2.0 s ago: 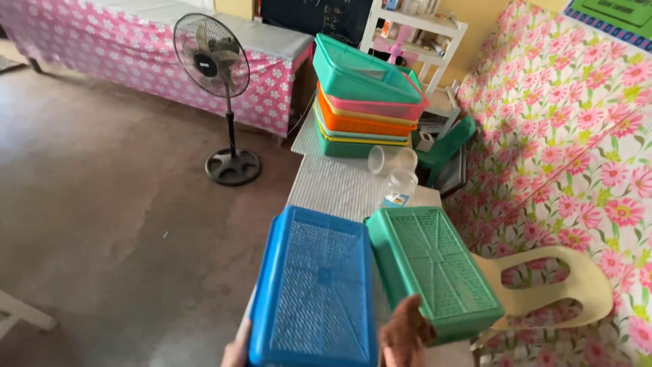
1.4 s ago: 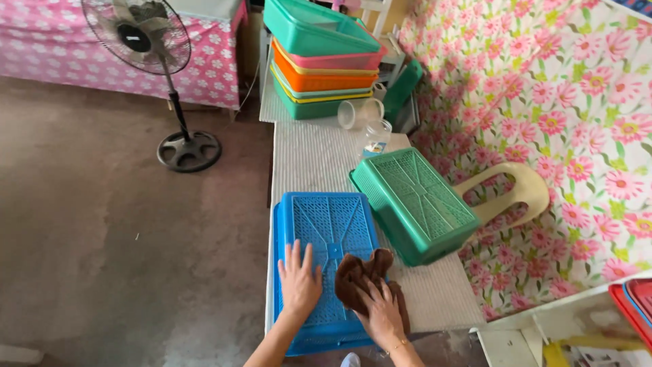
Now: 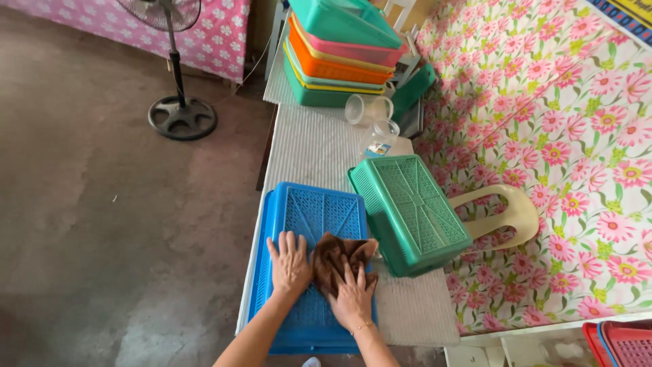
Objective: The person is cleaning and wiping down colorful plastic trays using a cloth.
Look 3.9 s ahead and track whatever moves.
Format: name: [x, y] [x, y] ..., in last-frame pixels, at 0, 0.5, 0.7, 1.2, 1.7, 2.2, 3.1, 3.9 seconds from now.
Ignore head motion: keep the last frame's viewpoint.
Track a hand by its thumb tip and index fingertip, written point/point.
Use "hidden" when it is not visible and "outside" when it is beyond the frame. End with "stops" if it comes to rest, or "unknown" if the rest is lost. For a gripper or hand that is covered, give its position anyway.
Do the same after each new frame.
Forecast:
brown cloth: [341, 260] [344, 259] [342, 260] [344, 258] [341, 241] [304, 194] [350, 237] [360, 308]
right hand: [322, 288]/[328, 262] [325, 286]/[330, 263] [315, 292]/[329, 261] [327, 289]/[332, 263] [329, 265]/[330, 243] [281, 201]/[279, 183] [349, 264]/[347, 245] [355, 341]/[353, 315]

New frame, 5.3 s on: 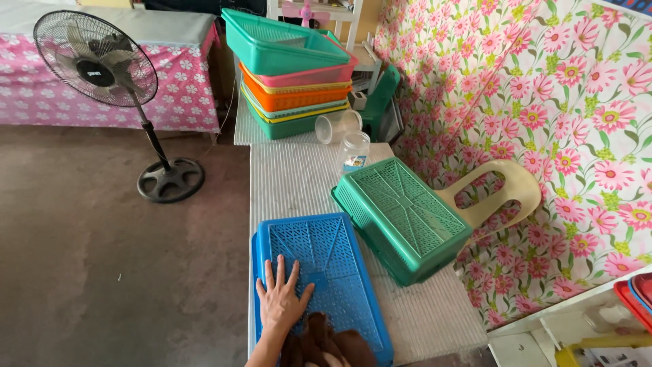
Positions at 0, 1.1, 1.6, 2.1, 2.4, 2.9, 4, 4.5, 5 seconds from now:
brown cloth: [326, 345] [345, 321] [351, 295] [347, 308] [349, 301] [336, 224] [345, 225] [359, 323] [330, 322]
right hand: [165, 200]/[169, 239] [317, 358]/[321, 330] [335, 327]/[340, 295] [333, 351]/[326, 314] [335, 325]/[331, 292] [320, 230]/[325, 211] [342, 250]/[343, 236] outside/[379, 351] [331, 339]/[338, 285]

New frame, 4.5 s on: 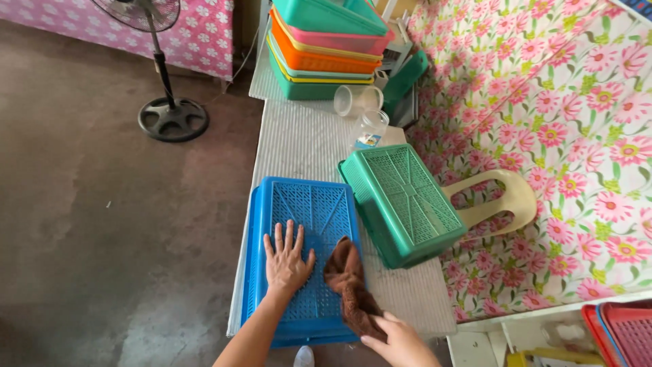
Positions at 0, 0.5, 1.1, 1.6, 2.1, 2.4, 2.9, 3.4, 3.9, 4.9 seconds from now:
brown cloth: [349, 286] [325, 280] [327, 282] [321, 287] [294, 278] [292, 261] [278, 199] [275, 188] [272, 233] [290, 308]
left hand: [313, 250]/[301, 224] [305, 253]/[302, 228] [298, 251]/[301, 227] [310, 244]/[302, 223] [253, 270]/[248, 257] [258, 264]/[250, 255] [265, 272]/[248, 259] [264, 272]/[249, 260] [259, 263]/[252, 254] [278, 257]/[251, 245]
right hand: [362, 335]/[364, 315] [323, 295]/[337, 248] [303, 329]/[321, 273] [329, 314]/[314, 297] [276, 309]/[279, 270] [278, 274]/[277, 250] [271, 200]/[271, 182] [265, 179]/[272, 178] [272, 242]/[270, 229] [284, 338]/[275, 315]

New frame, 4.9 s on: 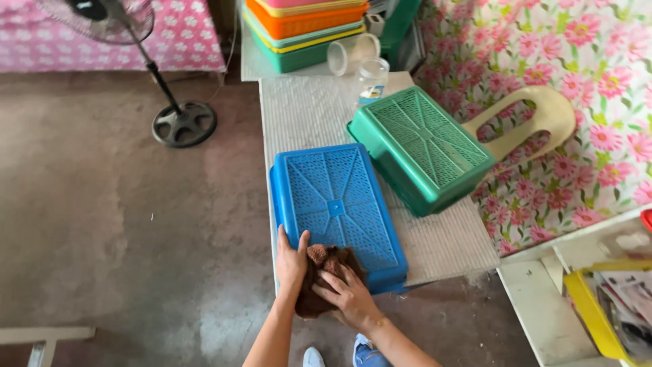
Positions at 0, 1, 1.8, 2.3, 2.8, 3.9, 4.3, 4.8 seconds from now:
brown cloth: [328, 277] [368, 244] [354, 190] [334, 174] [305, 158] [338, 160] [310, 156] [284, 155]
left hand: [306, 232]/[279, 226] [341, 219]/[325, 196] [349, 213]/[343, 186] [356, 198]/[348, 179] [359, 195]/[352, 178] [343, 196]/[336, 185] [342, 210]/[321, 188] [340, 213]/[319, 192]
right hand: [328, 306]/[314, 286] [363, 271]/[371, 240] [354, 199]/[361, 177] [328, 168]/[330, 168] [297, 156]/[310, 162] [346, 169]/[332, 155] [289, 150]/[313, 150] [269, 175]/[276, 171]

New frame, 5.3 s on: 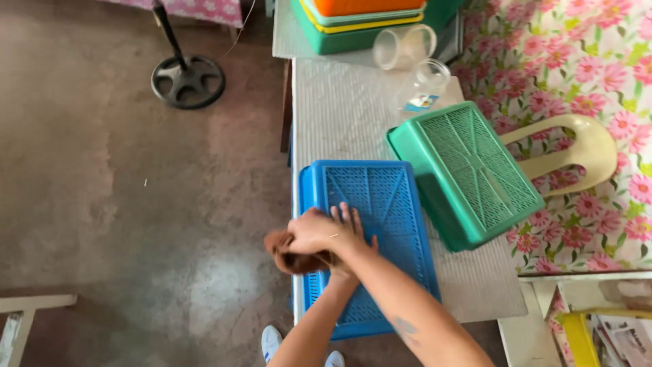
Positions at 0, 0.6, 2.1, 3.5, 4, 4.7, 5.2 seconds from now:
brown cloth: [295, 252] [407, 277] [417, 254] [389, 206] [423, 277] [399, 208] [410, 204]
left hand: [377, 239]/[354, 211] [375, 225]/[358, 200] [378, 235]/[369, 207] [372, 235]/[367, 207] [372, 232]/[364, 204] [333, 209]/[311, 215] [333, 213]/[316, 223]
right hand: [292, 241]/[296, 239] [410, 310]/[400, 285] [402, 266]/[412, 238] [396, 224]/[386, 201] [432, 303]/[420, 268] [400, 221]/[398, 198] [415, 217]/[413, 192]

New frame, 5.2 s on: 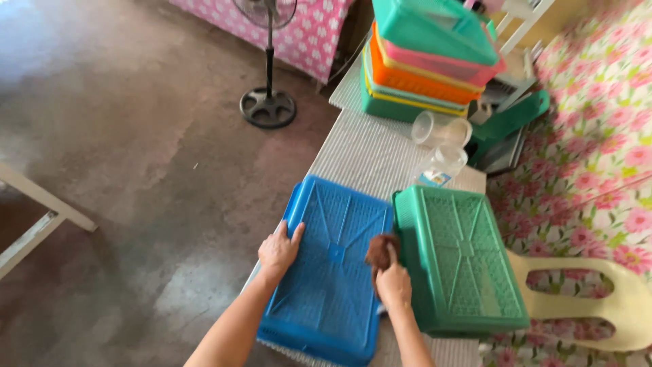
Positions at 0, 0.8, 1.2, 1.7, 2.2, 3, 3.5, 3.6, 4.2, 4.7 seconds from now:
brown cloth: [382, 254] [333, 211] [332, 207] [328, 214] [333, 329] [364, 269] [389, 260] [389, 259] [356, 351] [367, 255]
left hand: [302, 224]/[288, 231] [296, 227]/[288, 235] [296, 226]/[287, 236] [295, 223]/[289, 235] [295, 223]/[288, 234] [341, 261]/[340, 236] stops
right hand: [381, 267]/[390, 244] [312, 218]/[320, 196] [322, 218]/[313, 195] [323, 214]/[324, 202] [330, 332]/[322, 314] [352, 286]/[371, 257] [386, 259]/[392, 264] [386, 257]/[392, 261] [335, 355]/[367, 326] [358, 256]/[372, 230]

